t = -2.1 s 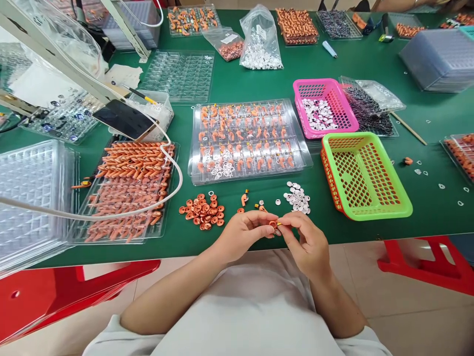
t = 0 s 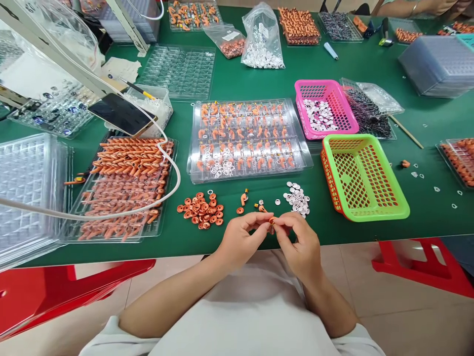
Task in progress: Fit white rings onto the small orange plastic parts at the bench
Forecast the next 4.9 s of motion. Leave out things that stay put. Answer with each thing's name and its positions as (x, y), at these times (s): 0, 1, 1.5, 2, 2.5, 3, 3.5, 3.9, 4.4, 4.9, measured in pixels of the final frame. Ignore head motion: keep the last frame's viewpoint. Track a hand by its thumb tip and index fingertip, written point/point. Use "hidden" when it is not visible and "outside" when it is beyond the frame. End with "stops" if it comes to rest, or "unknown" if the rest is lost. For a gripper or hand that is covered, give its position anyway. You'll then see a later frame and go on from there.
small orange plastic earbud part: (271, 224) (270, 230) (269, 228) (272, 223) (274, 213) stops
left hand: (270, 224)/(275, 218) (270, 228)/(276, 222) (268, 227)/(275, 223) (269, 226)/(276, 225) (270, 213)/(273, 210) (270, 218)/(277, 215) (271, 220)/(278, 217) (269, 220)/(276, 216) stops

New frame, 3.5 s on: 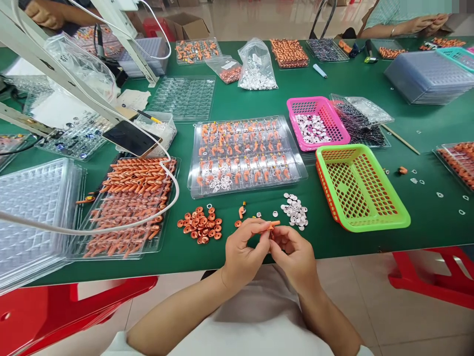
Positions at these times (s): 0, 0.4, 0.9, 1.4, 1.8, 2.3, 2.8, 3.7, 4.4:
small orange plastic earbud part: (273, 226) (271, 227) (272, 229) (269, 227) (269, 228) (270, 227) (270, 232) (273, 247) (274, 248)
left hand: (267, 232)/(273, 229) (264, 233)/(271, 228) (264, 237)/(273, 231) (263, 234)/(270, 229) (264, 233)/(269, 228) (264, 235)/(272, 228) (264, 239)/(274, 233) (272, 254)/(275, 249) (269, 253)/(275, 249)
right hand: (269, 240)/(267, 235) (271, 242)/(266, 235) (269, 244)/(266, 240) (272, 240)/(271, 234) (271, 239)/(270, 230) (273, 240)/(270, 229) (275, 242)/(270, 231) (279, 251)/(272, 244) (278, 251)/(273, 244)

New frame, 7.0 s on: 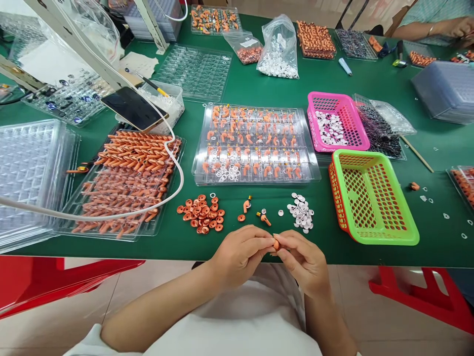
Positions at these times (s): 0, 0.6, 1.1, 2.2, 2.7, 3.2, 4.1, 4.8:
small orange plastic earbud part: (276, 244) (275, 243) (275, 239) (275, 239) (273, 234) (273, 233) (280, 241) (278, 240)
left hand: (269, 247)/(279, 245) (263, 248)/(280, 246) (266, 245)/(278, 243) (271, 240)/(277, 240) (278, 237)/(276, 236) (276, 236)/(274, 234) (280, 246)/(280, 244) (279, 244)/(281, 243)
right hand: (280, 252)/(275, 240) (276, 251)/(274, 244) (276, 248)/(273, 234) (280, 245)/(275, 233) (278, 245)/(272, 230) (280, 245)/(272, 233) (287, 247)/(281, 237) (285, 248)/(278, 237)

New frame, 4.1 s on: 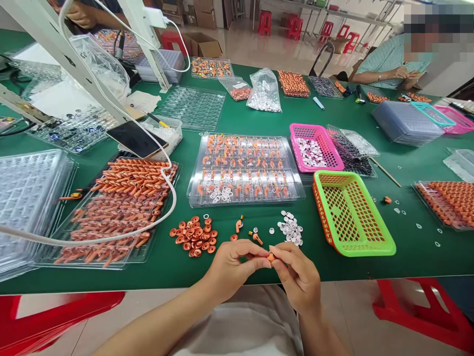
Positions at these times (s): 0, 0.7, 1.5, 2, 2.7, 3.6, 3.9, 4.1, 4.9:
small orange plastic earbud part: (270, 257) (268, 257) (264, 250) (267, 252) (265, 258) (266, 253) (266, 253) (267, 253) (270, 257)
left hand: (270, 262)/(271, 260) (269, 261)/(271, 260) (266, 251)/(265, 251) (269, 257)/(265, 252) (265, 263)/(259, 257) (268, 263)/(265, 254) (268, 257)/(264, 254) (268, 258)/(266, 255) (266, 259)/(278, 256)
right hand: (277, 264)/(270, 253) (276, 264)/(268, 252) (270, 262)/(262, 249) (271, 255)/(267, 248) (269, 262)/(268, 255) (270, 260)/(268, 254) (271, 260)/(268, 253) (273, 260)/(269, 253) (276, 256)/(273, 256)

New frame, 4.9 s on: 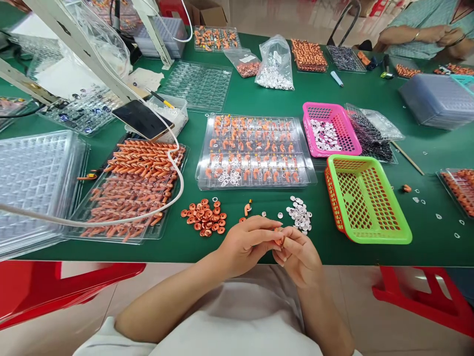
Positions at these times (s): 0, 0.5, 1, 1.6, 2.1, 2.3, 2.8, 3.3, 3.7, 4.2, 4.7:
left hand: (275, 242)/(289, 240) (276, 243)/(283, 238) (276, 244)/(281, 242) (268, 244)/(280, 243) (268, 242)/(278, 243) (269, 244)/(278, 242) (269, 246)/(278, 244) (269, 245)/(277, 243) (269, 244)/(279, 241) (269, 247)/(278, 244) (275, 240)/(279, 236)
right hand: (285, 240)/(282, 240) (284, 242)/(282, 234) (282, 245)/(281, 238) (281, 245)/(277, 236) (281, 243)/(276, 236) (281, 244)/(277, 236) (279, 248)/(277, 239) (279, 247)/(276, 239) (277, 248)/(275, 238) (277, 247)/(274, 239) (280, 244)/(276, 232)

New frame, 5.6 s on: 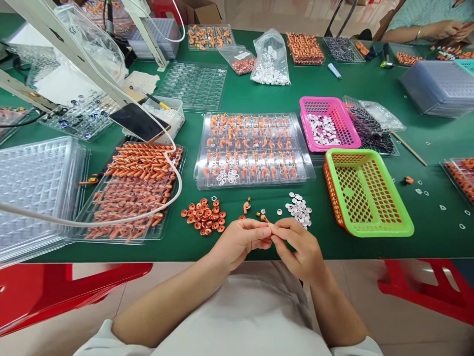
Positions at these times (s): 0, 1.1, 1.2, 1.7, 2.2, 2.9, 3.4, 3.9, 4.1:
left hand: (273, 230)/(273, 230) (271, 240)/(270, 234) (272, 240)/(269, 234) (271, 240)/(272, 236) (271, 238)/(270, 235) (270, 230)/(265, 232) (270, 230)/(267, 231) stops
right hand: (278, 239)/(267, 228) (275, 238)/(275, 232) (276, 239)/(274, 233) (275, 240)/(275, 235) (277, 238)/(271, 233) (276, 237)/(268, 233) (277, 237)/(271, 231) stops

